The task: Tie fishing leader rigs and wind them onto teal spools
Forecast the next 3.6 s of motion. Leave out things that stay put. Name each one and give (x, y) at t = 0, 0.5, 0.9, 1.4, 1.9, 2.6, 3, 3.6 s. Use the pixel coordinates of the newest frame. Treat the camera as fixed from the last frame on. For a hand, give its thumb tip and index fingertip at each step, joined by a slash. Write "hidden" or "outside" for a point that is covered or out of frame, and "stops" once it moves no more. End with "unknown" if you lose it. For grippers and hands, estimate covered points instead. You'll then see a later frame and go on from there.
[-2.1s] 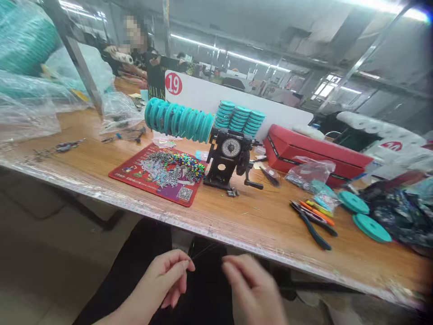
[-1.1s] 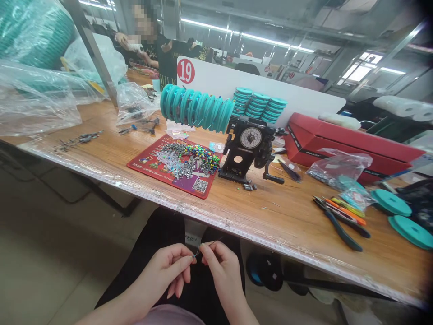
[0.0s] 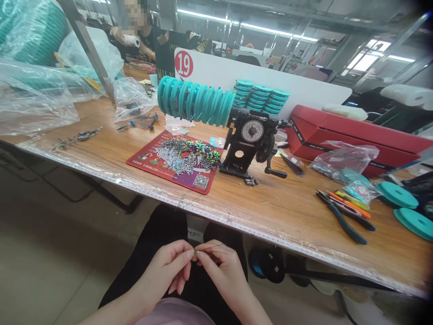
left hand: (196, 249)/(194, 264) (195, 256)/(193, 273) (193, 254)/(193, 270) (191, 251)/(191, 262) (191, 248)/(190, 260) (192, 250)/(192, 261) (190, 252)/(188, 260) (191, 248)/(192, 260)
right hand: (200, 253)/(192, 257) (200, 257)/(197, 267) (200, 251)/(193, 253) (203, 240)/(199, 245) (197, 244)/(192, 248) (197, 240)/(194, 247) (199, 239)/(196, 241) (197, 240)/(193, 245)

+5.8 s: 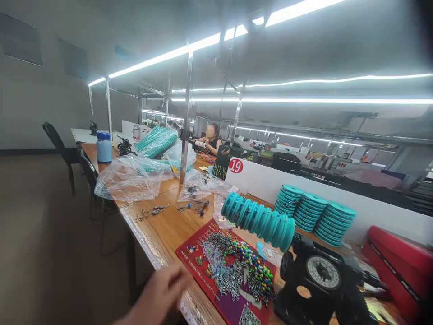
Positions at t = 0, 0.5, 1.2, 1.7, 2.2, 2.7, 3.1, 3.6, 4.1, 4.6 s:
bunch of blue line stoppers on wires: (187, 207) (183, 207) outside outside outside outside outside outside outside outside
left hand: (192, 247)/(190, 260) (185, 203)/(185, 200) outside outside outside outside outside outside outside outside

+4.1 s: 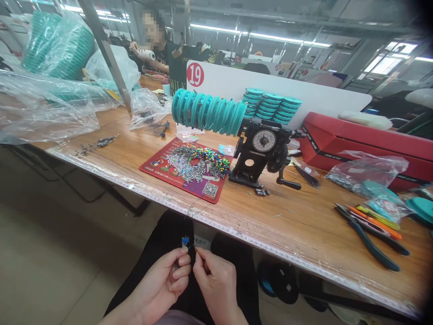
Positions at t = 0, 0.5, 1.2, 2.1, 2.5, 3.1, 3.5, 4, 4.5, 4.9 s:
right hand: (200, 256)/(193, 252) (202, 255)/(194, 251) (198, 257)/(192, 260) (199, 250)/(194, 259) (202, 245)/(194, 255) (200, 254)/(191, 253) (194, 257)/(189, 262) (197, 253)/(193, 261) (195, 256)/(191, 265) (197, 259)/(192, 264)

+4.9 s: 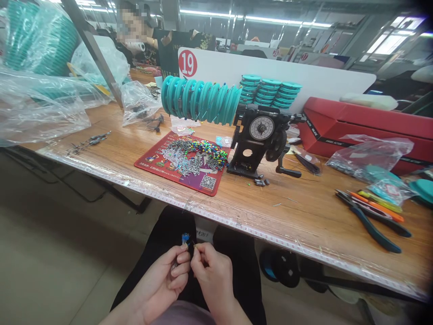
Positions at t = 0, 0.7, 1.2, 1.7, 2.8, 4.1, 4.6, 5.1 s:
bunch of blue line stoppers on wires: (185, 239) (186, 240) (187, 241) (186, 239) (186, 242) hidden hidden (115, 135)

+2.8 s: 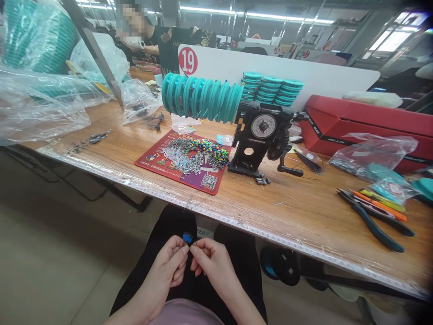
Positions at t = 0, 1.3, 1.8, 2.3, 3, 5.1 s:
bunch of blue line stoppers on wires: (187, 240) hidden hidden (116, 134) (125, 140) (125, 140)
thin fishing leader line: (190, 247) hidden hidden hidden (190, 240) (270, 274)

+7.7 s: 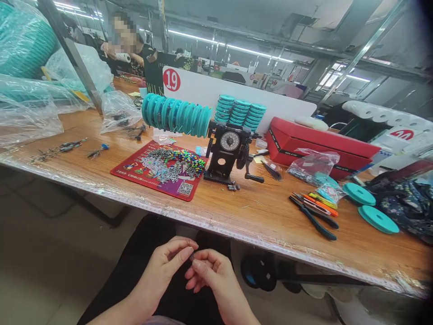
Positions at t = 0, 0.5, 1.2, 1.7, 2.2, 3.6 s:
thin fishing leader line: (195, 254) (193, 254) (188, 262) (190, 264) (188, 269) (192, 271)
left hand: (193, 248)/(199, 249) (194, 248)/(196, 256) (189, 238)/(191, 243) (190, 270)/(190, 278) (186, 271)/(185, 279) (182, 270)/(186, 272)
right hand: (196, 257)/(193, 261) (192, 254)/(192, 262) (188, 271)/(187, 278) (192, 261)/(187, 265) (192, 258)/(186, 262) (202, 265)/(199, 280)

